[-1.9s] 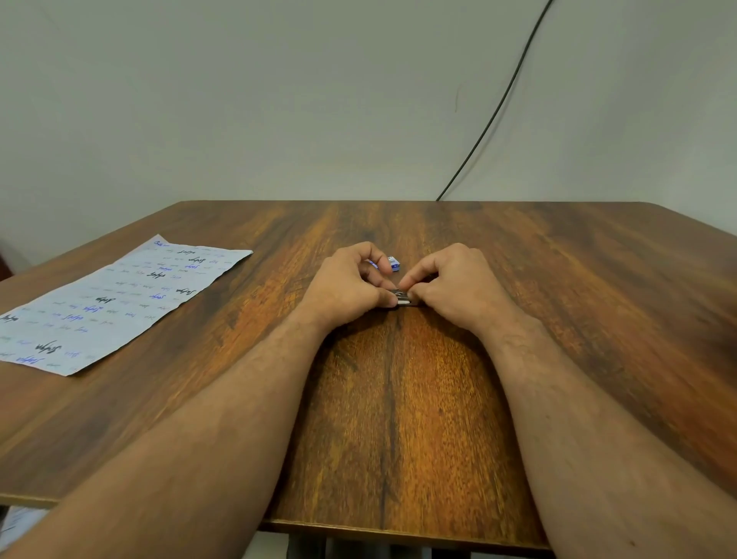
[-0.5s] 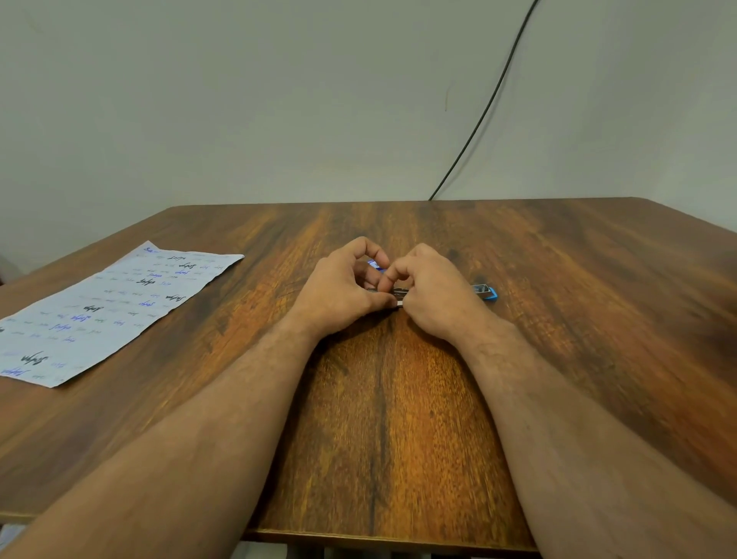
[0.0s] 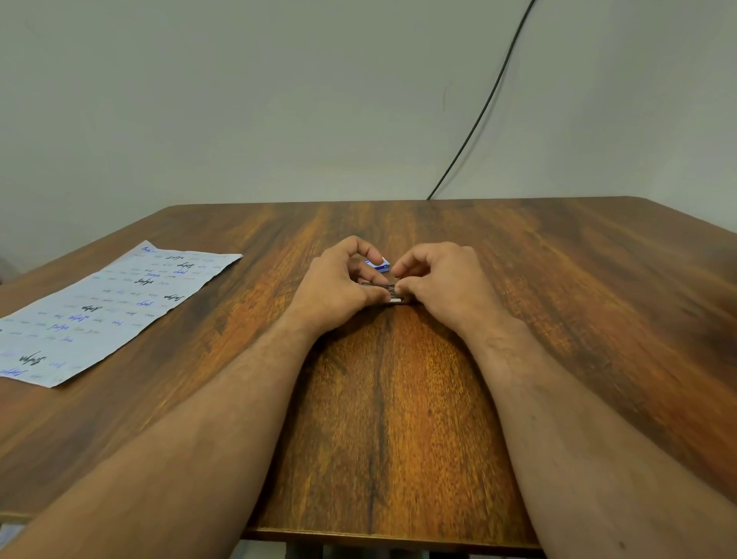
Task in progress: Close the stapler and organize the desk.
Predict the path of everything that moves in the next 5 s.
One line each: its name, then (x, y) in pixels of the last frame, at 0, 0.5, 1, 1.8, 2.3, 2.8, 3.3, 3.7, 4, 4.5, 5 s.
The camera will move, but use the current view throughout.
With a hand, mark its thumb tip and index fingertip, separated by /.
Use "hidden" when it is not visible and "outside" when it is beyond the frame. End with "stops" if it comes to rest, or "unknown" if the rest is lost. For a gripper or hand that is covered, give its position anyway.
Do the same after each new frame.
blue and silver stapler: (398, 295) (398, 297) (397, 273) (382, 276) (395, 276) (397, 278) (418, 273) (427, 266) (428, 266) (392, 275) (385, 296)
left hand: (388, 300)/(379, 265) (387, 301)/(379, 267) (364, 283)/(360, 255) (380, 286)/(370, 251) (387, 287)/(368, 251) (375, 277)/(373, 236) (339, 274)/(364, 247) (343, 277)/(367, 255) (344, 275)/(367, 255) (342, 271)/(357, 256) (336, 291)/(345, 270)
right hand: (397, 287)/(390, 275) (398, 290)/(382, 282) (420, 281)/(409, 260) (382, 261)/(377, 250) (395, 248)/(389, 263) (394, 256)/(375, 271) (416, 227)/(392, 262) (435, 216)/(395, 260) (436, 218)/(400, 259) (384, 280)/(382, 265) (373, 295)/(374, 275)

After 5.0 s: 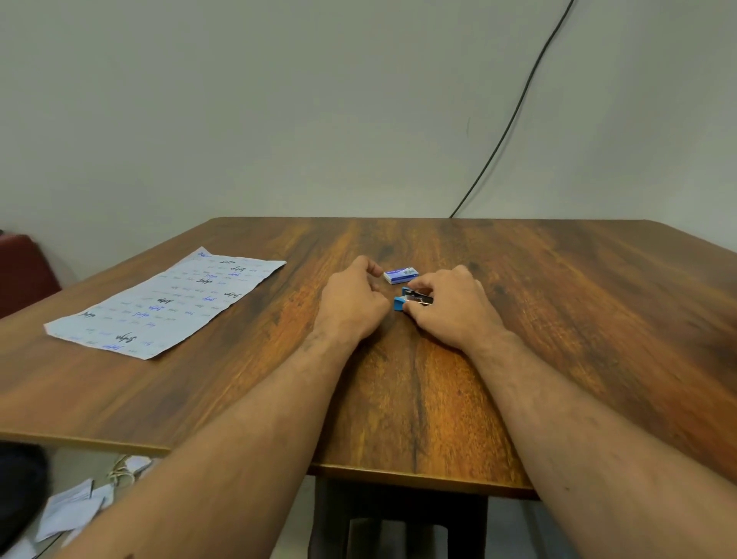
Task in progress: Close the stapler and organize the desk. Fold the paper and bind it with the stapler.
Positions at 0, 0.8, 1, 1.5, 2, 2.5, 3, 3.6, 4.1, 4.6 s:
printed and handwritten paper sheet: (173, 301) (159, 292) (167, 287) (225, 290) (391, 299) (404, 289) (411, 306) (409, 308) (404, 293) (407, 307)
left hand: (375, 294)/(383, 276) (226, 310)/(207, 302) (214, 304)/(214, 301) (287, 267)/(287, 278) (342, 273)/(325, 243) (357, 267)/(354, 258) (349, 278)/(353, 266) (342, 270)/(350, 259) (337, 266)/(346, 241) (352, 269)/(352, 259)
right hand: (407, 298)/(407, 282) (246, 298)/(236, 282) (241, 299)/(235, 281) (300, 256)/(329, 256) (428, 286)/(417, 273) (450, 270)/(445, 257) (464, 279)/(456, 268) (465, 274)/(452, 258) (453, 283)/(450, 263) (452, 282)/(451, 262)

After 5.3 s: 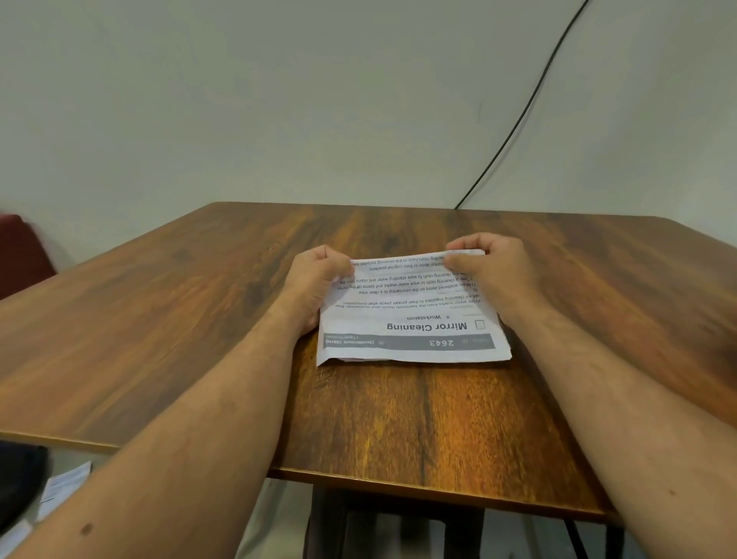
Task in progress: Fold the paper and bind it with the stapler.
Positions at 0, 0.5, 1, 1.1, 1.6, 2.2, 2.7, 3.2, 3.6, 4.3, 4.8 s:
blue and silver stapler: (432, 302) (432, 302) (432, 302) (432, 302) (432, 302) (432, 302) (432, 302) (432, 302) (422, 294) (387, 288) (388, 289)
printed and handwritten paper sheet: (411, 309) (397, 310) (400, 306) (400, 308) (398, 298) (399, 297) (403, 259) (379, 244) (379, 245) (375, 238) (395, 237)
left hand: (352, 280)/(343, 271) (367, 268)/(361, 268) (353, 262)/(351, 261) (350, 261)/(350, 259) (335, 251)/(338, 249) (338, 250)/(336, 244) (346, 257)/(319, 234) (326, 257)/(333, 238) (333, 259)/(336, 238) (339, 271)/(337, 234) (359, 272)/(356, 233)
right hand: (444, 259)/(447, 256) (398, 244)/(395, 255) (387, 240)/(389, 249) (392, 247)/(395, 253) (415, 247)/(425, 252) (448, 233)/(448, 238) (450, 250)/(452, 246) (459, 257)/(448, 283) (409, 301)/(411, 281) (373, 262)/(373, 268) (370, 258)/(370, 272)

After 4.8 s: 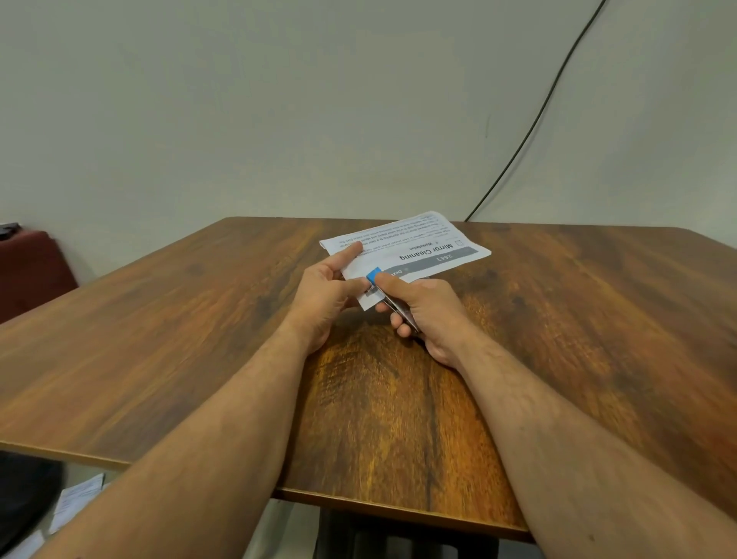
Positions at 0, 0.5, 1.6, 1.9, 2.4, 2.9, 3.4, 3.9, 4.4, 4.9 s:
blue and silver stapler: (395, 303) (398, 305) (399, 305) (399, 306) (400, 307) (419, 296) (417, 299) (418, 301) (441, 289) (440, 292)
printed and handwritten paper sheet: (403, 251) (397, 247) (394, 268) (397, 263) (397, 262) (384, 255) (384, 261) (385, 267) (380, 278) (378, 278)
left hand: (367, 286)/(364, 247) (363, 283)/(355, 244) (367, 278)/(374, 258) (368, 274)/(375, 257) (368, 274)/(372, 259) (352, 286)/(369, 264) (360, 279)/(367, 266) (355, 279)/(367, 265) (333, 284)/(352, 265) (349, 268)/(346, 258)
right hand: (377, 272)/(377, 286) (381, 272)/(379, 288) (380, 273)/(374, 294) (380, 276)/(378, 293) (380, 278)/(378, 298) (400, 262)/(399, 276) (398, 266)/(400, 275) (399, 269)/(401, 275) (428, 256)/(423, 270) (429, 258)/(425, 273)

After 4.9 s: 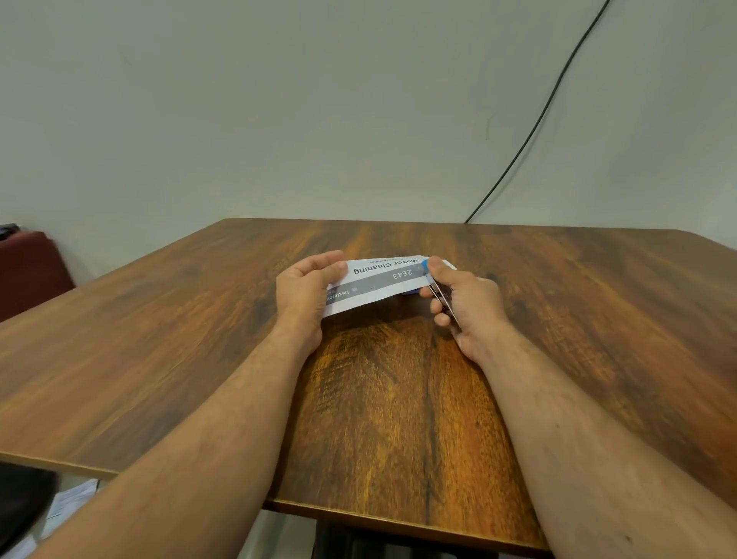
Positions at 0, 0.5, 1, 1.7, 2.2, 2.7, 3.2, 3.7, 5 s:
blue and silver stapler: (440, 294) (447, 293) (449, 294) (449, 295) (447, 295) (457, 283) (435, 279) (429, 280) (437, 308)
printed and handwritten paper sheet: (378, 280) (380, 277) (382, 278) (386, 281) (385, 281) (386, 265) (386, 294) (351, 274) (259, 310)
left hand: (348, 270)/(345, 259) (349, 271)/(346, 260) (349, 272)/(347, 261) (352, 272)/(351, 262) (352, 272)/(350, 263) (344, 277)/(343, 250) (329, 261)/(298, 237) (403, 318)/(402, 270) (341, 313)/(341, 308)
right hand: (429, 260)/(425, 275) (435, 260)/(429, 275) (435, 261)/(433, 278) (437, 263)/(435, 280) (436, 263)/(435, 281) (453, 245)/(434, 260) (415, 289)/(414, 279) (414, 295)/(405, 281) (439, 322)/(436, 309)

